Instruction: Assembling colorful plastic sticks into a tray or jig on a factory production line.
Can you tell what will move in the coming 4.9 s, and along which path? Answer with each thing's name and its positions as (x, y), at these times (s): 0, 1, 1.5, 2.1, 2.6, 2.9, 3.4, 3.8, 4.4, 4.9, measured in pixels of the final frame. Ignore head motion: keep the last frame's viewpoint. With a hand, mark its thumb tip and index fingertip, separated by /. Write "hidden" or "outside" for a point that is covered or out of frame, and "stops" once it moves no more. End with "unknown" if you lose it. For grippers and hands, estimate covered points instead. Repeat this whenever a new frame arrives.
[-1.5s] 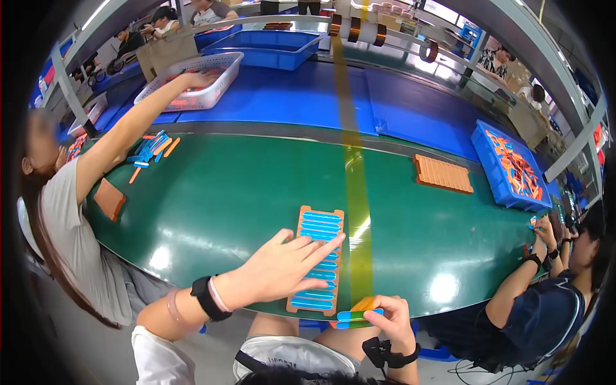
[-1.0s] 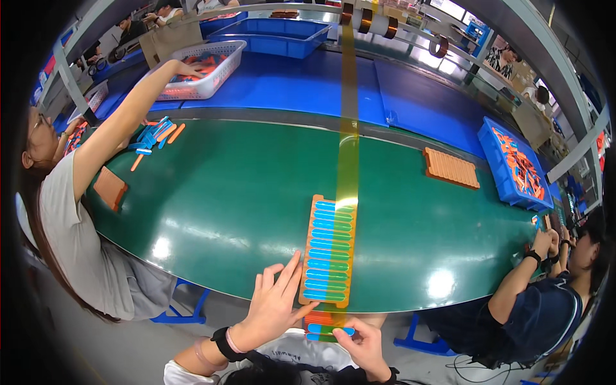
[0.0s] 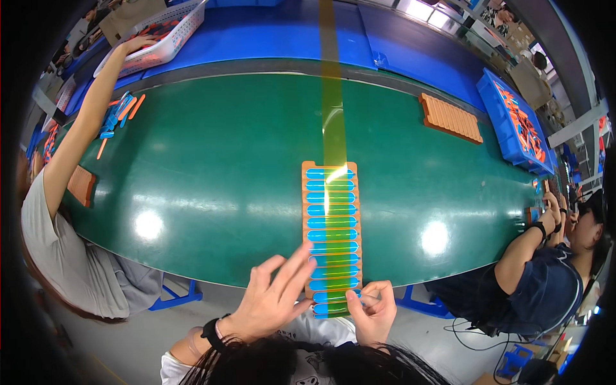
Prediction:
orange grooved tray: (332, 229) (332, 229) (332, 229) (332, 229) (332, 229) (332, 229) (299, 177) (213, 94) stops
taped strip of blue sticks: (335, 302) (329, 242) (331, 235) (331, 234) (336, 224) (375, 223) (371, 230) (341, 235) (340, 248) (331, 239)
yellow translucent tape: (333, 135) (328, 122) (326, 99) (334, 96) (349, 63) (356, 64) (365, 71) (330, 61) (332, 63) (337, 57)
left hand: (305, 299)/(305, 266) (302, 312)/(303, 309) (328, 94)/(323, 102) (335, 121)/(336, 127) (322, 25)/(357, 59) (337, 66)/(345, 70) (263, 168)/(304, 145) (214, 102)/(220, 76) (286, 278)/(329, 284) (276, 232)/(292, 204)
right hand: (347, 294)/(364, 290) (344, 274)/(362, 259) (333, 277)/(356, 263) (327, 151)/(344, 152) (365, 143)/(361, 144) (407, 150)/(403, 170) (397, 167)/(394, 182) (355, 166)/(348, 182) (358, 143)/(353, 167) (364, 163)/(356, 182)

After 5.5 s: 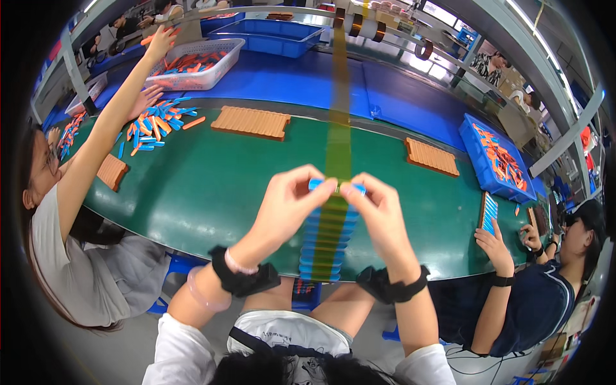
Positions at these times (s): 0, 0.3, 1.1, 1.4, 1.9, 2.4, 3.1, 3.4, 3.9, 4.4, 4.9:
orange grooved tray: (488, 215) (488, 215) (488, 215) (425, 202) (325, 225) (302, 222) (311, 231) (310, 233) (321, 230) (328, 226) (328, 225)
taped strip of blue sticks: (329, 226) (324, 291) (293, 282) (290, 283) (263, 289) (347, 292) (361, 295) (338, 299) (324, 292) (326, 291) (327, 266)
yellow translucent tape: (340, 116) (332, 162) (311, 157) (310, 152) (289, 158) (346, 155) (356, 159) (340, 162) (333, 157) stops
left hand: (333, 188)/(330, 196) (319, 290)/(316, 287) (288, 282)/(284, 279) (286, 280)/(281, 279) (253, 281)/(251, 281) (305, 291)/(300, 266) (322, 292)/(322, 251) (296, 293)/(281, 244) (302, 289)/(297, 241) (303, 289)/(301, 241) (303, 288)/(300, 283)
right hand: (343, 189)/(344, 198) (328, 294)/(331, 292) (408, 264)/(456, 239) (404, 255)/(449, 224) (305, 292)/(357, 252) (348, 294)/(347, 288) (364, 294)/(365, 294) (353, 290)/(362, 279) (339, 284)/(347, 278) (340, 284)/(353, 279) (340, 284)/(352, 279)

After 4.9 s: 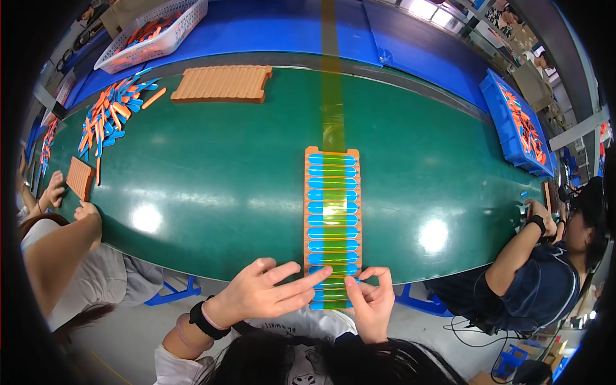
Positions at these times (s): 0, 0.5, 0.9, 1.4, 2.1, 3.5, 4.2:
orange grooved tray: (333, 214) (333, 214) (333, 214) (333, 214) (333, 214) (362, 201) (479, 127)
taped strip of blue sticks: (332, 260) (333, 237) (333, 226) (333, 225) (331, 221) (276, 207) (300, 220)
yellow translucent tape: (332, 120) (334, 116) (343, 107) (331, 102) (327, 89) (301, 20) (327, 26)
left hand: (305, 292)/(300, 290) (303, 292)/(295, 294) (306, 297)/(307, 292) (275, 255)/(289, 249) (338, 88)/(342, 101) (280, 91)/(308, 122) (292, 150)/(308, 157)
right hand: (348, 283)/(363, 275) (367, 278)/(381, 270) (342, 257)/(361, 241) (343, 263)/(362, 251) (335, 259)/(353, 247) (346, 211)/(334, 158) (455, 143)/(446, 117)

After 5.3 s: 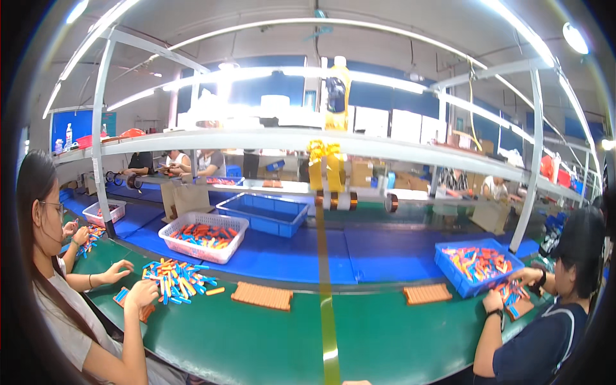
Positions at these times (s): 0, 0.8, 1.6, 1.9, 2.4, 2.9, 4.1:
left hand: outside outside outside/(330, 384) outside outside/(331, 384) outside outside

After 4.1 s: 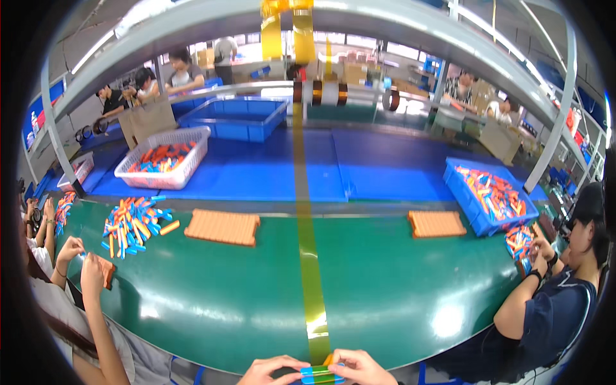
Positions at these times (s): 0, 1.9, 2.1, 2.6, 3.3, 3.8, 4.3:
yellow translucent tape: (306, 236) (315, 268) stops
right hand: (327, 366)/(331, 370) (335, 376)/(339, 378) stops

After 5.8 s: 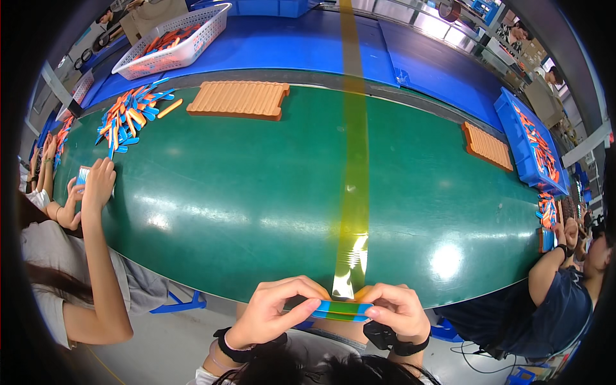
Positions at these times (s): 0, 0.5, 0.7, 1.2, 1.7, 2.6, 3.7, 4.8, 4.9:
orange grooved tray: (547, 241) (547, 241) (547, 241) (547, 241) (547, 241) (454, 228) (327, 250) (343, 231) (343, 231)
taped strip of blue sticks: (343, 311) (342, 313) (341, 313) (341, 316) (332, 308) (290, 309) (345, 318) (343, 307) (343, 308)
yellow translucent tape: (355, 154) (355, 155) (353, 155) (354, 157) (343, 146) (320, 120) (357, 131) (350, 128) (350, 128)
left hand: (316, 304)/(321, 300) (317, 308)/(323, 305) (317, 309)/(323, 306) (317, 311)/(324, 308) (322, 307)/(323, 297) (283, 306)/(288, 300) (304, 321)/(291, 262) (307, 307)/(325, 291) (309, 311)/(316, 306)
right hand: (367, 311)/(354, 306) (365, 313)/(355, 312) (365, 312)/(355, 311) (364, 313)/(356, 312) (353, 310)/(348, 306) (417, 274)/(478, 251) (366, 315)/(370, 306) (360, 297)/(376, 294) (359, 298)/(376, 295)

